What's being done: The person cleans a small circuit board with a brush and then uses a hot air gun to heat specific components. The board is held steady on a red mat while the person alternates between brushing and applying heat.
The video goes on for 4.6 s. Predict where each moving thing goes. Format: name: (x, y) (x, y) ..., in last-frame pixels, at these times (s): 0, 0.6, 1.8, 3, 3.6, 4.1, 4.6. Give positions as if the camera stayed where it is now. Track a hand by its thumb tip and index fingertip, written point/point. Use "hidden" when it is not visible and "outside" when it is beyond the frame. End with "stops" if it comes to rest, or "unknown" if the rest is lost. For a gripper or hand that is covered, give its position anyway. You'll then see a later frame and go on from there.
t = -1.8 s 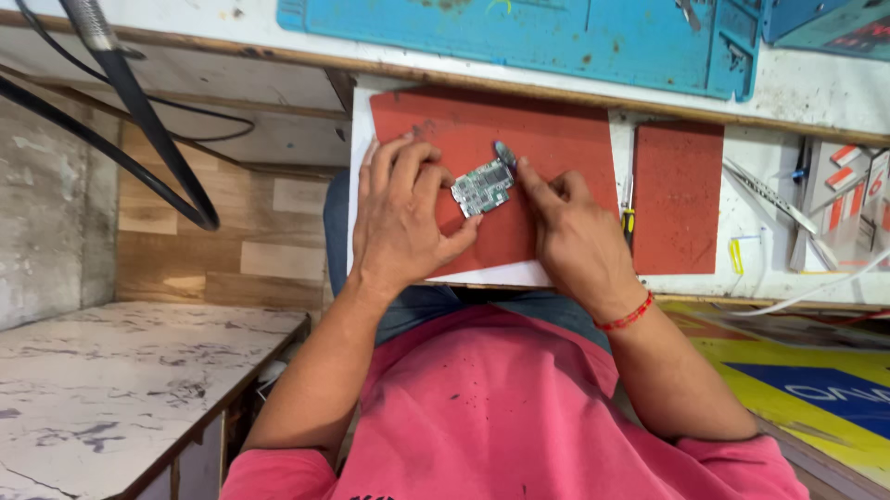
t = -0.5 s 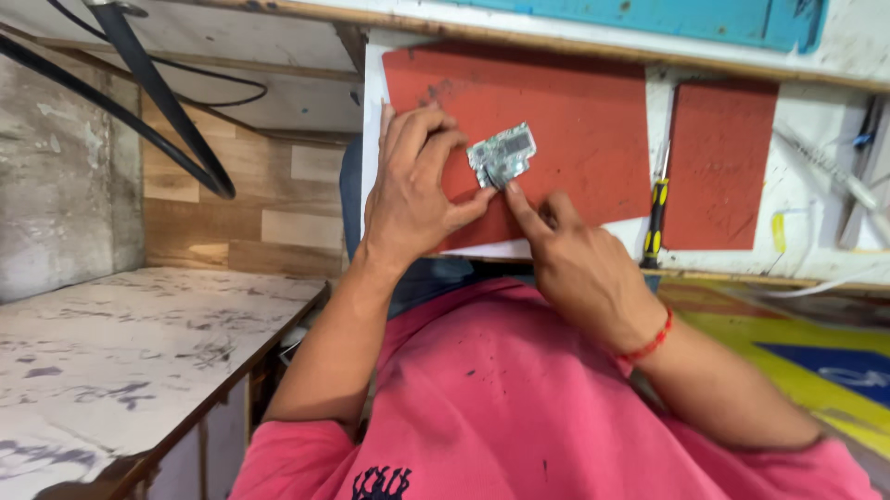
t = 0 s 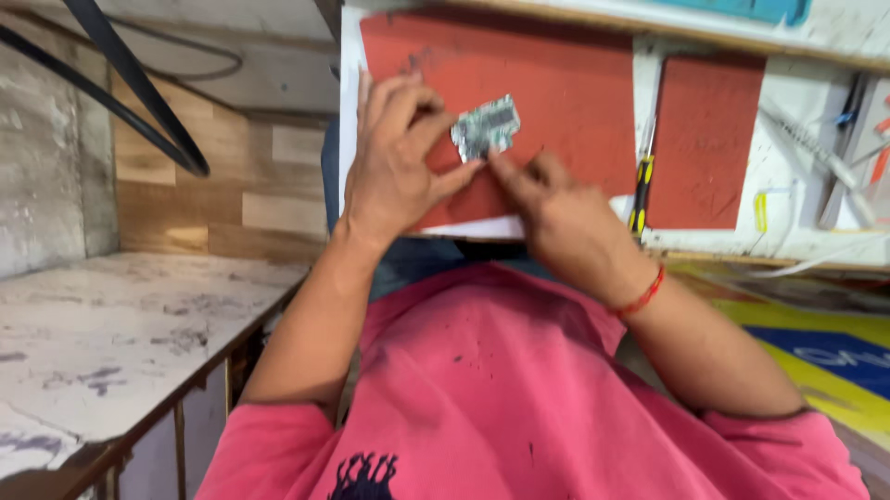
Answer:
purple toothbrush: (487, 150) (516, 125) (476, 156) (479, 150) (479, 128) (484, 144) (484, 156)
right hand: (536, 202)/(499, 151) (544, 175)/(520, 132) (534, 197)/(486, 150) (514, 187)/(486, 144) (525, 188)/(490, 134) (520, 196)/(485, 141) (523, 197)/(488, 148)

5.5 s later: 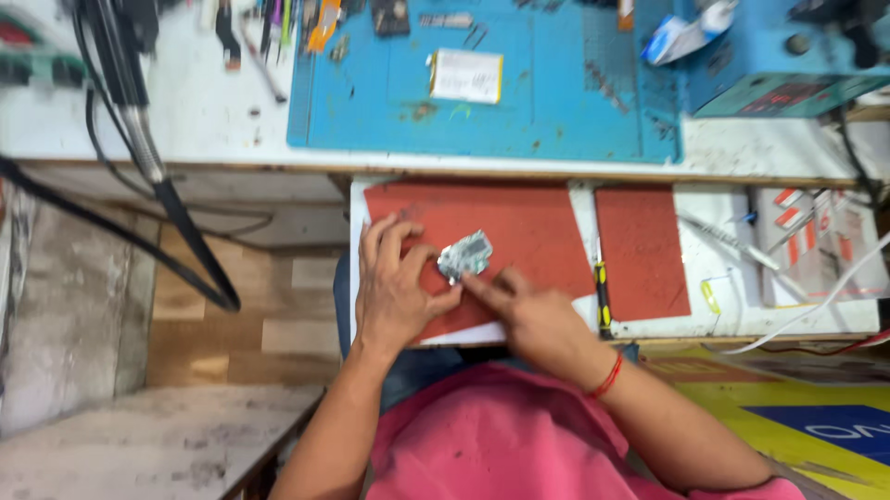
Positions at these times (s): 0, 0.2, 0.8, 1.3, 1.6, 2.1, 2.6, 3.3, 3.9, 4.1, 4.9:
purple toothbrush: (459, 274) (477, 251) (459, 272) (462, 273) (471, 266) (473, 248) (478, 238) (474, 250) (467, 243) (478, 235) (486, 236)
right hand: (512, 310)/(466, 266) (518, 290)/(487, 248) (512, 308)/(473, 270) (500, 303)/(468, 268) (518, 299)/(478, 265) (516, 285)/(483, 248) (521, 277)/(489, 242) (516, 287)/(485, 255) (505, 296)/(480, 256) (512, 280)/(488, 242) (529, 285)/(498, 241)

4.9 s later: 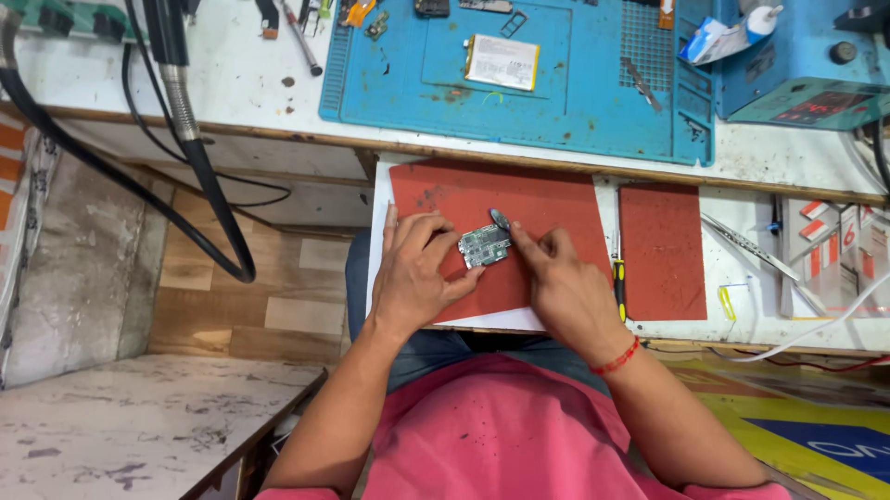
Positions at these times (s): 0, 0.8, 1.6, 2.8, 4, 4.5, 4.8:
purple toothbrush: (506, 226) (487, 259) (480, 260) (501, 253) (481, 261) (534, 255) (533, 255)
right hand: (544, 278)/(517, 232) (531, 294)/(497, 255) (524, 295)/(488, 255) (535, 289)/(508, 247) (514, 297)/(490, 261) (541, 276)/(529, 250) (539, 276)/(527, 251)

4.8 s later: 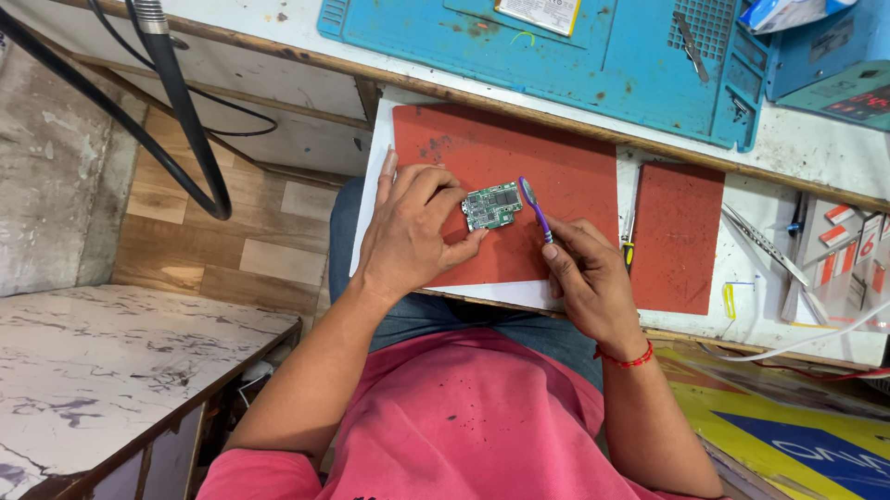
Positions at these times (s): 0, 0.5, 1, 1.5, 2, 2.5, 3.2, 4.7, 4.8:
purple toothbrush: (544, 226) (539, 227) (490, 217) (491, 217) (510, 237) (476, 213) (486, 224) (495, 229) (529, 194)
right hand: (546, 249)/(537, 222) (544, 251)/(533, 228) (514, 257)/(500, 222) (516, 258)/(499, 222) (515, 252)/(512, 206) (506, 259)/(482, 211) (517, 264)/(498, 223) (528, 263)/(506, 220) (545, 256)/(524, 213)

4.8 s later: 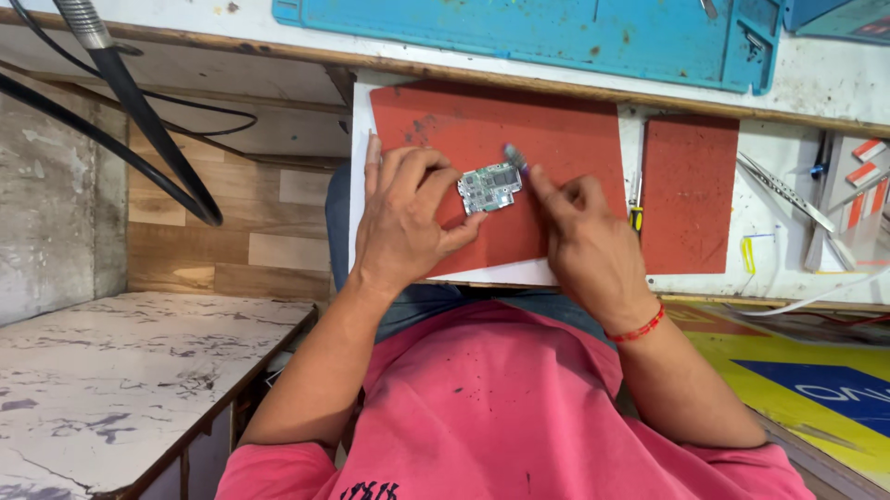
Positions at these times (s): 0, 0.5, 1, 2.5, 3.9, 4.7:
purple toothbrush: (524, 167) (510, 172) (527, 171) (525, 170) (501, 207) (524, 178)

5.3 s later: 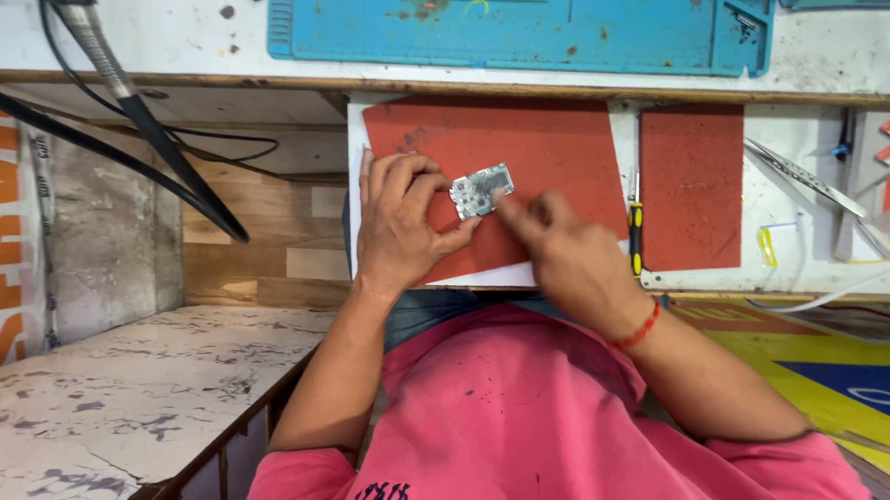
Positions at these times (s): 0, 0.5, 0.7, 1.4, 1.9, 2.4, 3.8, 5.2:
small green circuit board: (481, 190) (481, 187) (474, 194) (474, 194) (475, 182) (466, 185) (458, 176) (465, 162)
purple toothbrush: (492, 194) (478, 190) (481, 181) (487, 179) (487, 188) (479, 198) (486, 158) (529, 158)
left hand: (471, 222)/(444, 189) (468, 222)/(445, 190) (470, 224)/(442, 185) (466, 225)/(439, 188) (466, 223)/(443, 180) (460, 216)/(426, 171) (451, 205)/(425, 168) (461, 188)/(431, 151)
right hand: (541, 231)/(503, 184) (535, 228)/(495, 183) (527, 231)/(488, 189) (530, 229)/(495, 189) (529, 236)/(497, 196) (530, 242)/(492, 192) (525, 215)/(489, 173) (534, 169)/(528, 138)

